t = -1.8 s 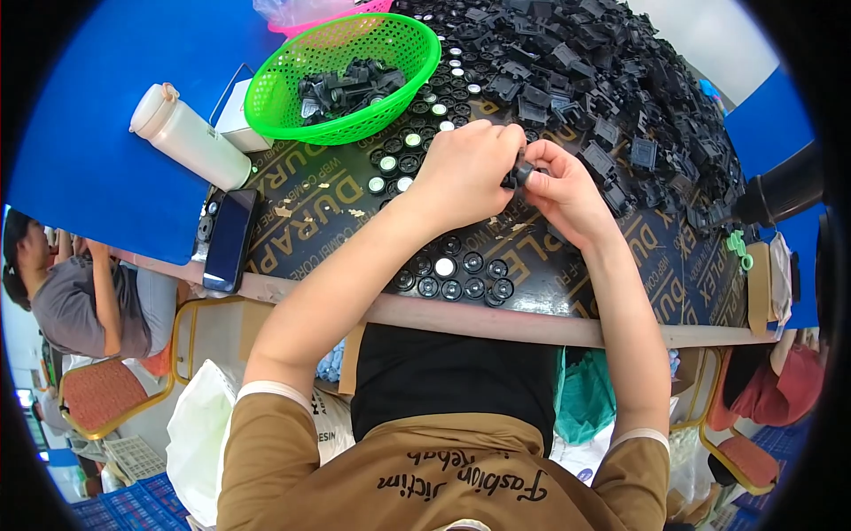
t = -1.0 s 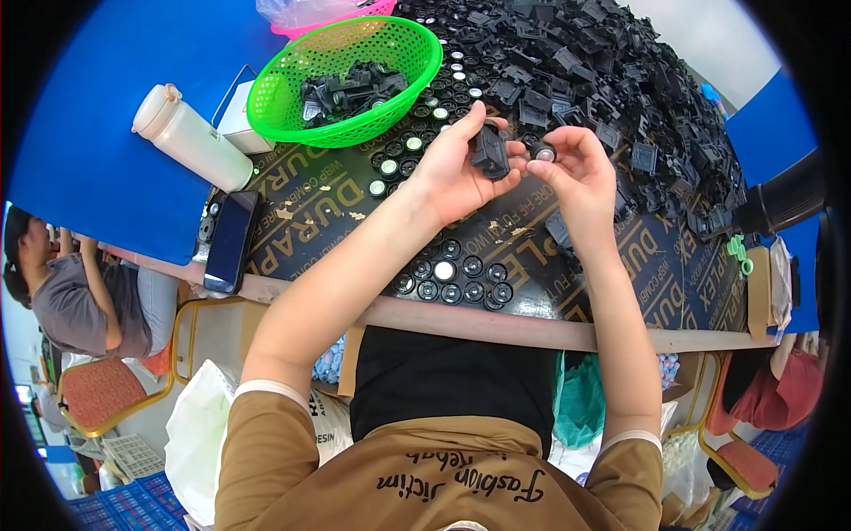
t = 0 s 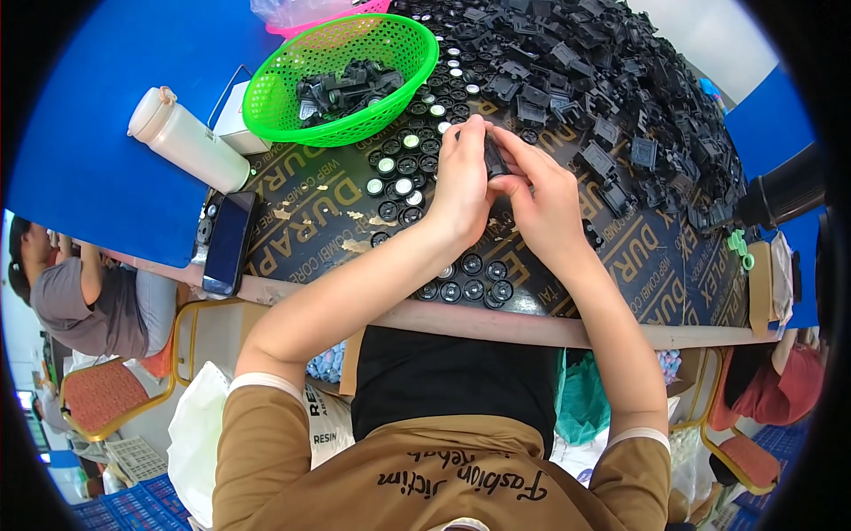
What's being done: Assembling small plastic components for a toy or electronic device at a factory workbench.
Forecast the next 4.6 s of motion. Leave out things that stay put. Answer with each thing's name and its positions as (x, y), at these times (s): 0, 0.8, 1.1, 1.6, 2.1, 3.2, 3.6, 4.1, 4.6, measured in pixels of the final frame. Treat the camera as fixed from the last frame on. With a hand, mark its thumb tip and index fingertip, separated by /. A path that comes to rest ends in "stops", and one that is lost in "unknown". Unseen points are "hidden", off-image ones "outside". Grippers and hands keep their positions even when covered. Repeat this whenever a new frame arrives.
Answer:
green plastic basket: (340, 80) (343, 79) (357, 83) stops
black toy car chassis: hidden (520, 120) (515, 120) (523, 117) (529, 115) (518, 173) (518, 153) (488, 131) (499, 138)
small black toy wheel: hidden hidden hidden hidden (585, 123) (532, 178) (530, 156) hidden hidden
small black toy wheel: hidden hidden hidden hidden (581, 145) hidden hidden (558, 143) (509, 166)
left hand: (476, 115)/(491, 124) (434, 97)/(410, 89) (493, 101)/(494, 83) (526, 135)/(521, 101) (515, 130)/(501, 92) (505, 181)/(505, 162) (523, 171)/(508, 139) (486, 101)/(511, 122) (479, 105)/(503, 110)
right hand: (498, 183)/(498, 127) (520, 167)/(524, 155) (488, 189)/(479, 158) (493, 192)/(488, 164) (585, 125)/(580, 114) (532, 178)/(521, 149) (538, 149)/(526, 138) (543, 151)/(544, 139) (512, 174)/(521, 159)

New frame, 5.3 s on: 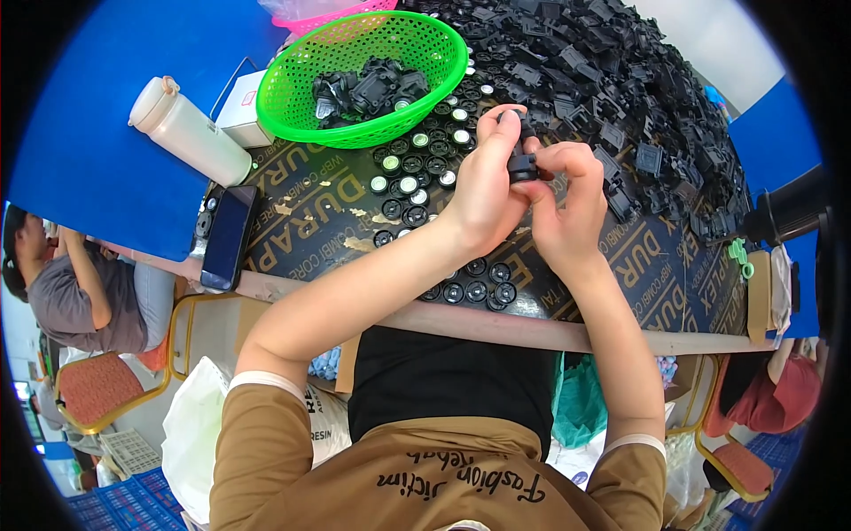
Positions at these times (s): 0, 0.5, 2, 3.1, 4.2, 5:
black toy car chassis: (520, 150) (377, 37) hidden hidden hidden hidden
black toy car chassis: (576, 249) (576, 249) (514, 128) (514, 143) (530, 179) (502, 145)
small black toy wheel: hidden hidden (554, 157) (566, 137) (541, 181) hidden
small black toy wheel: hidden hidden (560, 170) hidden hidden (569, 144)
left hand: (502, 113)/(524, 112) (415, 44)/(393, 3) (496, 102)/(508, 88) (532, 177)/(522, 130) (529, 195)/(519, 164) (528, 130)/(524, 124)
right hand: (523, 179)/(543, 154) (488, 195)/(474, 164) (562, 137)/(545, 131) (569, 136)/(564, 124) (544, 175)/(542, 160) (566, 142)/(554, 131)

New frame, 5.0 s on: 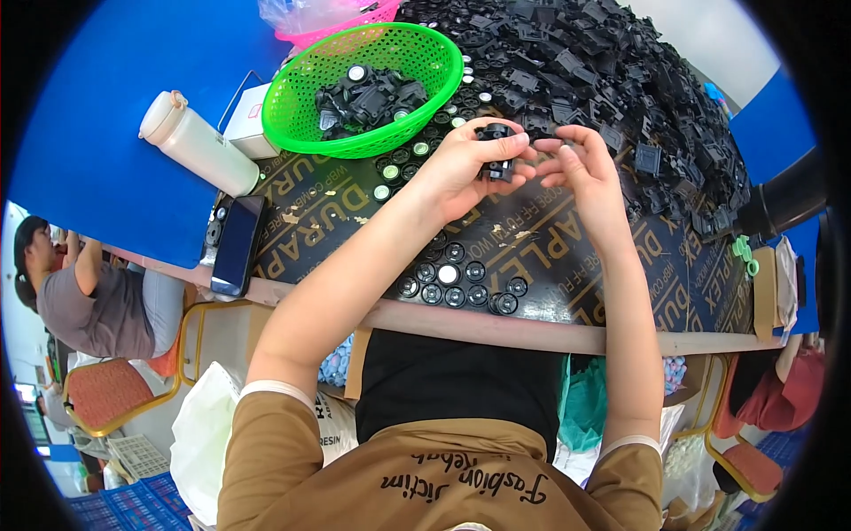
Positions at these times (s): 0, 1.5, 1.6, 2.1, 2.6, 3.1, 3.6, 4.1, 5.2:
black toy car chassis: (496, 151) (515, 145) (516, 146) (515, 155) (363, 59) hidden hidden hidden hidden
black toy car chassis: hidden hidden hidden hidden (602, 164) (547, 126) (456, 91) (523, 156) (507, 147)
black toy car chassis: hidden hidden hidden hidden (616, 206) (564, 188) (569, 200) stops
small black toy wheel: (565, 147) (526, 182) (526, 183) (526, 182) hidden hidden hidden hidden hidden
small black toy wheel: (517, 287) (517, 287) (517, 287) (517, 287) (517, 287) (517, 287) (517, 287) hidden (541, 123)
left hand: (523, 136)/(519, 130) (489, 107)/(518, 107) (490, 107)/(519, 105) (489, 119)/(511, 114) (378, 52)/(377, 31) (545, 142)/(517, 112) (489, 108)/(474, 82) (552, 194)/(542, 165) (531, 175)/(518, 148)
right hand: (562, 146)/(550, 135) (528, 188)/(533, 174) (527, 187)/(535, 175) (523, 185)/(521, 155) (604, 169)/(620, 141) (556, 151)/(557, 113) (552, 291)/(535, 263) (546, 270)/(536, 253) (554, 114)/(548, 112)

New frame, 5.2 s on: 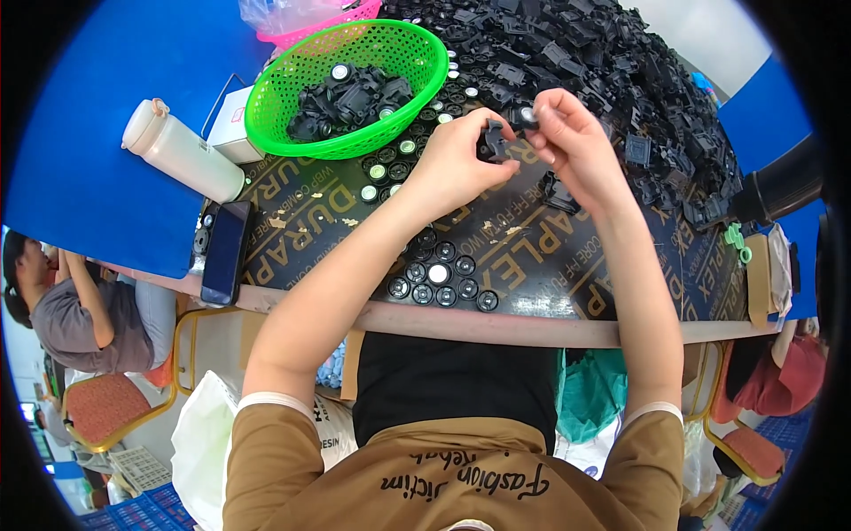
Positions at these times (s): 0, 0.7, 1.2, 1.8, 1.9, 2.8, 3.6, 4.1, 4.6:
black toy car chassis: (492, 142) (504, 175) (466, 137) (475, 140) (476, 141) (364, 73) hidden hidden hidden
black toy car chassis: (558, 194) (558, 194) (558, 194) (558, 194) (558, 194) (558, 194) (390, 56) (430, 76) (491, 128)
small black toy wheel: (527, 117) (511, 176) hidden hidden hidden hidden hidden hidden hidden
small black toy wheel: hidden hidden (548, 142) (478, 175) (477, 175) hidden hidden hidden hidden
left hand: (518, 170)/(504, 143) (501, 183)/(498, 156) (456, 87)/(481, 104) (441, 88)/(474, 102) (442, 89)/(474, 103) (399, 62)/(380, 22) (412, 48)/(413, 53) (449, 68)/(454, 60) (522, 151)/(513, 121)
right hand: (540, 107)/(533, 106) (509, 172)/(511, 165) (533, 148)/(534, 115) (491, 176)/(499, 163) (491, 177)/(499, 163) (566, 198)/(560, 160) (450, 180)/(439, 149) (496, 211)/(473, 182) (583, 136)/(560, 136)

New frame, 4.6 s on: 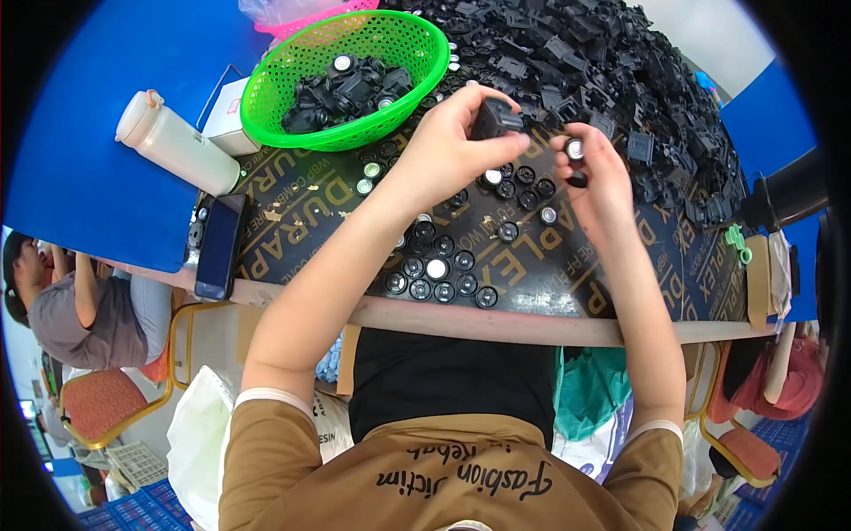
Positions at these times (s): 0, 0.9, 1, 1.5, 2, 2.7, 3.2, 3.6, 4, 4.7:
black toy car chassis: (496, 121) (516, 176) (516, 180) (503, 128) (478, 138) (491, 149) (387, 33) (365, 62) hidden hidden
small black toy wheel: (574, 149) (533, 175) (531, 178) (529, 111) hidden hidden hidden hidden hidden hidden
small black toy wheel: (577, 177) (567, 199) (567, 203) (554, 161) (537, 145) (499, 179) hidden hidden hidden hidden
left hand: (527, 144)/(519, 114) (533, 190)/(526, 157) (534, 193)/(528, 160) (535, 155)/(516, 104) (462, 92)/(497, 115) (446, 99)/(487, 110) (414, 33)/(387, 1) (582, 226)/(592, 208) (575, 232)/(578, 224) (555, 249)/(563, 240)
right hand: (589, 132)/(566, 131) (530, 170)/(521, 148) (530, 173)/(519, 165) (574, 111)/(542, 121) (542, 145)/(537, 116) (501, 183)/(507, 146) (610, 114)/(588, 89) (623, 123)/(577, 102) (610, 122)/(568, 110) (563, 141)/(559, 106)

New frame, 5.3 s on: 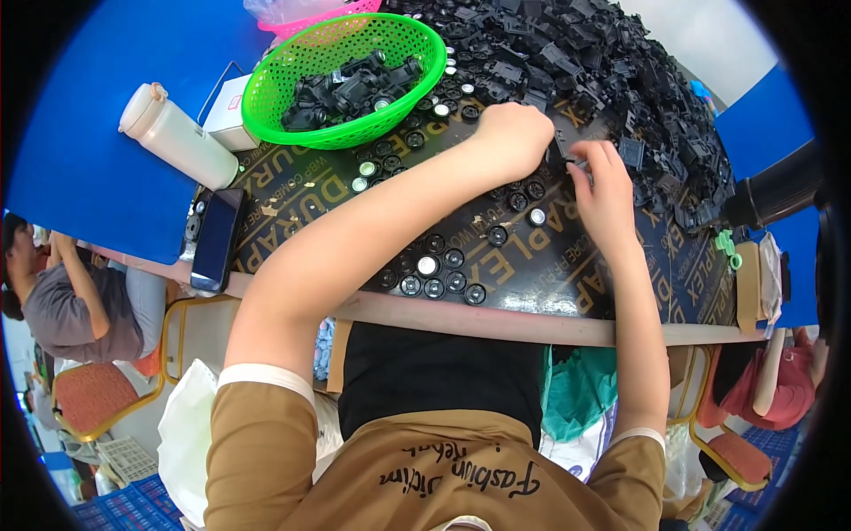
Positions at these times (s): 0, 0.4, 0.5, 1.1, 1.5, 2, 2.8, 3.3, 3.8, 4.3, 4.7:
black toy car chassis: hidden (479, 118) (470, 125) (480, 125) (490, 136) (493, 142) (513, 193) (513, 210) (473, 132) (490, 149) (500, 160)
small black toy wheel: hidden hidden hidden (541, 218) (543, 222) (538, 211) (528, 191) (521, 204) hidden hidden hidden
small black toy wheel: hidden hidden hidden hidden (527, 205) (526, 202) (556, 179) (548, 191) (567, 145) (508, 191) (504, 184)
left hand: (532, 147)/(529, 137) (504, 128)/(495, 101) (496, 139)/(493, 115) (506, 152)/(497, 130) (513, 163)/(502, 142) (513, 164)/(499, 138) (509, 205)/(511, 174) (506, 215)/(511, 182) (473, 102)/(497, 104) (471, 114)/(503, 130) (482, 120)/(515, 138)
right hand: (572, 171)/(572, 152) (533, 211)/(531, 179) (534, 213)/(534, 181) (545, 233)/(547, 217) (536, 226)/(539, 210) (536, 208)/(529, 191) (530, 194)/(530, 173) (520, 194)/(513, 175) (570, 142)/(554, 132) (504, 197)/(508, 177) (498, 198)/(511, 163)

